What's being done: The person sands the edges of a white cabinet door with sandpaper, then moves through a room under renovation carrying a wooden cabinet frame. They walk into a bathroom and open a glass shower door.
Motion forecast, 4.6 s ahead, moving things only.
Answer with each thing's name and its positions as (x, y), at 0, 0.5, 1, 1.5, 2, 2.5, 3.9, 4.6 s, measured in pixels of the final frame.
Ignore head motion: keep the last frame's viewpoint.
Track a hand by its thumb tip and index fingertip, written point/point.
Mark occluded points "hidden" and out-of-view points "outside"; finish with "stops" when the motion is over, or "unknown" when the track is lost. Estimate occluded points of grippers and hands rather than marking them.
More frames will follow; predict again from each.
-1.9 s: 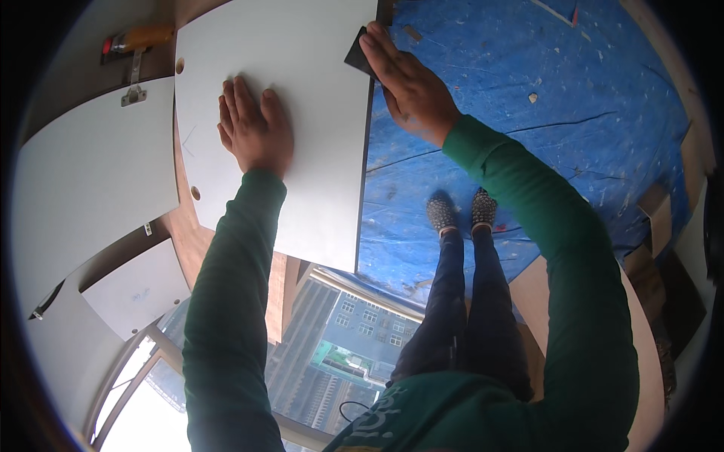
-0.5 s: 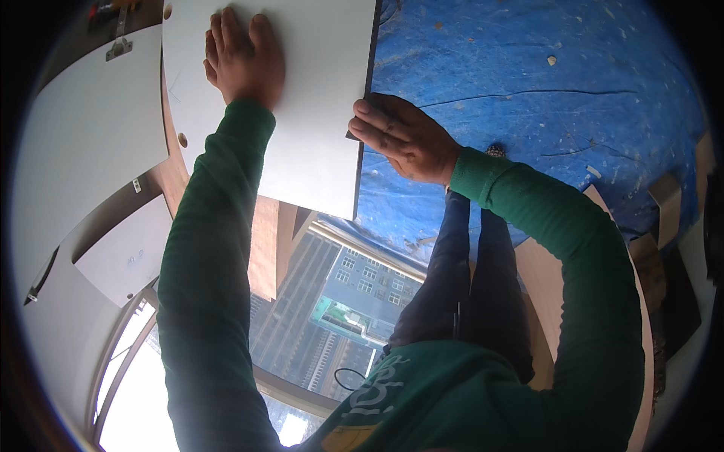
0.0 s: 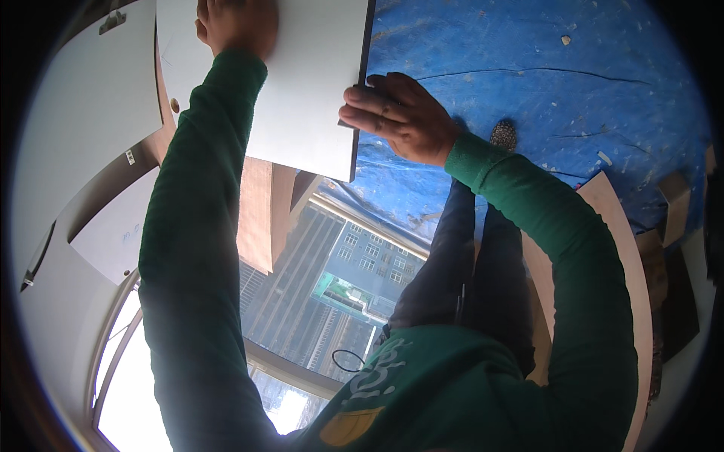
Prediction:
white cabinet door with two hinge holes: (271, 62) (270, 63) (268, 53) (268, 54) (272, 59) (274, 57) hidden (257, 29)
small dark sandpaper pad: (350, 111) (342, 112) (350, 165) (346, 112) (350, 100) (355, 20) outside (531, 187)
right hand: (374, 115)/(337, 112) (367, 123)/(334, 111) (367, 175)/(334, 177) (378, 118)/(336, 115) (389, 108)/(343, 102) (403, 29)/(348, 9) outside (532, 206)/(534, 175)

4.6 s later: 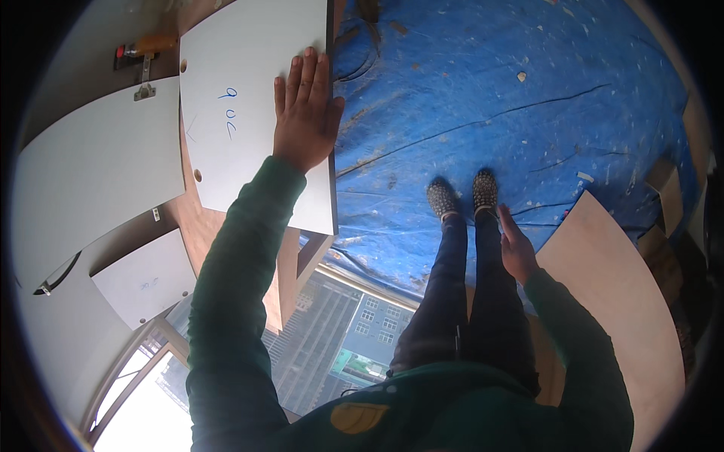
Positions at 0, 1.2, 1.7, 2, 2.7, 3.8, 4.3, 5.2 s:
white cabinet door with two hinge holes: (258, 113) (259, 127) (257, 139) (260, 140) (259, 130) (253, 102) stops
small dark sandpaper pad: (500, 217) hidden hidden (321, 192) (462, 205) (597, 246) (619, 150) hidden
left hand: (339, 100)/(317, 55) (329, 260)/(338, 239) (317, 225)/(299, 197) (318, 229)/(299, 197) (332, 150)/(315, 97) (342, 296)/(336, 297) (455, 204)/(447, 192) (431, 74)/(440, 74)
right hand: (505, 234)/(499, 205) (354, 64)/(335, 27) (342, 124)/(311, 106) (349, 200)/(318, 197) (476, 222)/(467, 201) (604, 246)/(598, 230) (626, 168)/(618, 158) outside

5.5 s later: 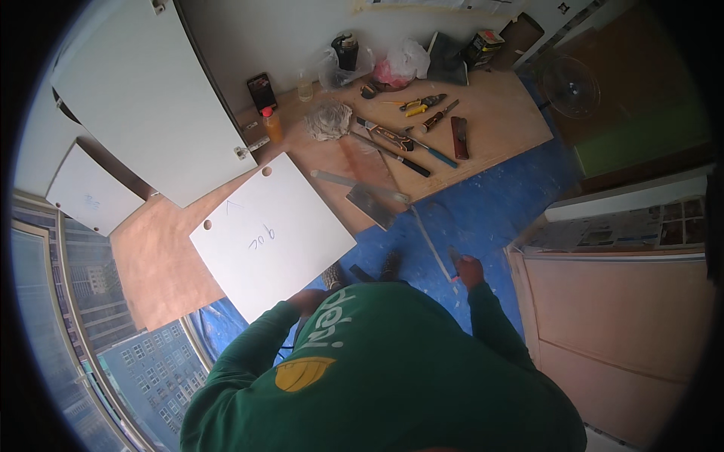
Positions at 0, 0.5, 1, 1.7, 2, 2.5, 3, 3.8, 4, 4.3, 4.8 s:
white cabinet door with two hinge holes: (273, 237) (273, 237) (273, 237) (273, 237) (266, 239) (268, 238) (239, 246) (232, 249) (202, 233) (192, 217) (175, 238)
small dark sandpaper pad: (456, 259) (432, 153) (421, 158) stops
left hand: (329, 302)/(330, 300) (348, 307)/(345, 317) (362, 305)/(363, 310) (262, 320)/(262, 328) (248, 301)/(257, 305) (256, 305)/(261, 304) (261, 320)/(245, 292) (217, 352)/(199, 307) (147, 350)/(132, 300) (119, 295)/(113, 255) (125, 286)/(121, 258)
right hand: (458, 260)/(457, 262) (434, 162)/(435, 155) (429, 166)/(427, 160) (445, 217)/(447, 216) (441, 241)/(444, 237) (373, 241)/(373, 230) (218, 294)/(202, 268) (120, 161)/(156, 159) (130, 83)/(162, 91) (229, 87)/(231, 89) (213, 152)/(221, 157)

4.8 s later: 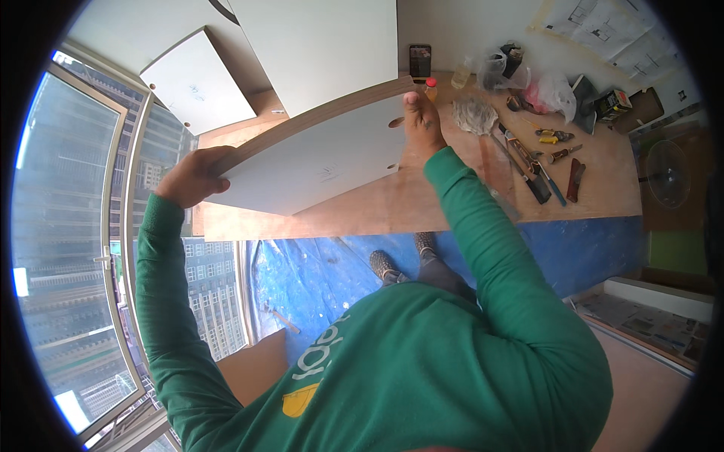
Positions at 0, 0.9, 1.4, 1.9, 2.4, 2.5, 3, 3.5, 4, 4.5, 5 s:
white cabinet door with two hinge holes: (315, 158) (344, 150) (348, 152) (283, 166) (314, 161) (314, 160) (311, 156) (297, 158) (322, 146) (306, 158) (309, 150)
left hand: (224, 185)/(231, 155) (374, 83)/(364, 90) (376, 83)/(364, 92) (396, 84)/(370, 93) (292, 109)/(269, 110) (256, 130)/(240, 131) (255, 132)/(238, 120) (412, 106)/(399, 70) (303, 148)/(272, 130) (173, 192)/(175, 179) (337, 191)/(316, 174)
right hand: (407, 94)/(399, 102) (380, 103)/(371, 91) (384, 102)/(373, 92) (373, 117)/(371, 106) (379, 109)/(375, 99) (381, 111)/(377, 101) (379, 108)/(374, 98) (386, 94)/(374, 85) (385, 105)/(381, 98) (386, 107)/(384, 104) (387, 92)/(385, 102)

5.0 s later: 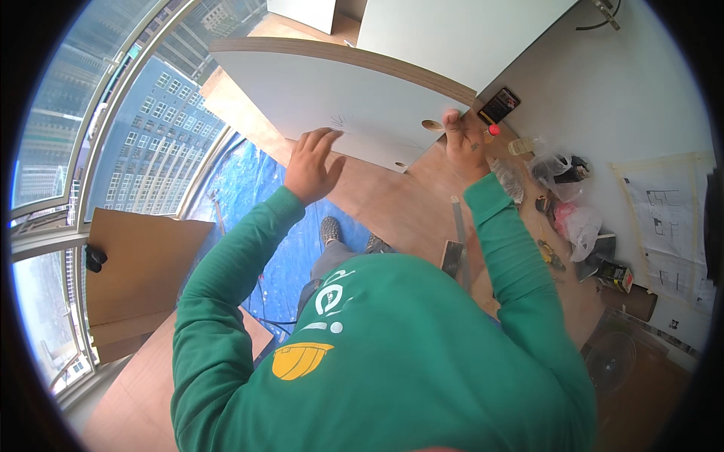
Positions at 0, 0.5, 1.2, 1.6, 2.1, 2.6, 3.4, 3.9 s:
white cabinet door with two hinge holes: (345, 99) (348, 104) (236, 46) (224, 44) (212, 57) (211, 68) (324, 115) (338, 126)
left hand: (339, 152)/(333, 124) (399, 67)/(358, 47) outside/(191, 9) (160, 12)/(171, 23) (141, 38)/(158, 43) (129, 61)/(146, 62) (216, 99)/(240, 99) (226, 52)/(241, 38)
right hand: (452, 110)/(443, 115) (435, 76)/(415, 84) (287, 23)/(313, 33) (310, 36)/(336, 50) (317, 46)/(343, 56) (326, 51)/(347, 59) (489, 129)/(467, 131) (456, 131)/(445, 132)

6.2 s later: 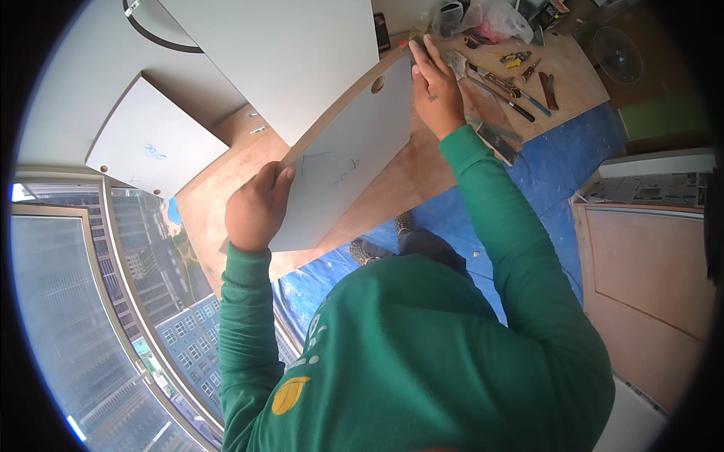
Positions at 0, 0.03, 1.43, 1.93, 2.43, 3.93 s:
white cabinet door with two hinge holes: (336, 164) (333, 166) (327, 168) (311, 184) (310, 185) (311, 192)
small dark sandpaper pad: (417, 51) (412, 51) (380, 77) (309, 154) (366, 92) (263, 237)
left hand: (289, 173)/(281, 174) (288, 173)/(280, 174) (292, 176)/(284, 178) (298, 176)/(287, 181) (253, 242)/(248, 231) (269, 244)/(257, 225)
right hand: (426, 67)/(423, 42) (418, 71)/(413, 45) (385, 122)/(364, 83) (343, 167)/(317, 134) (378, 126)/(359, 89) (296, 254)/(250, 235)

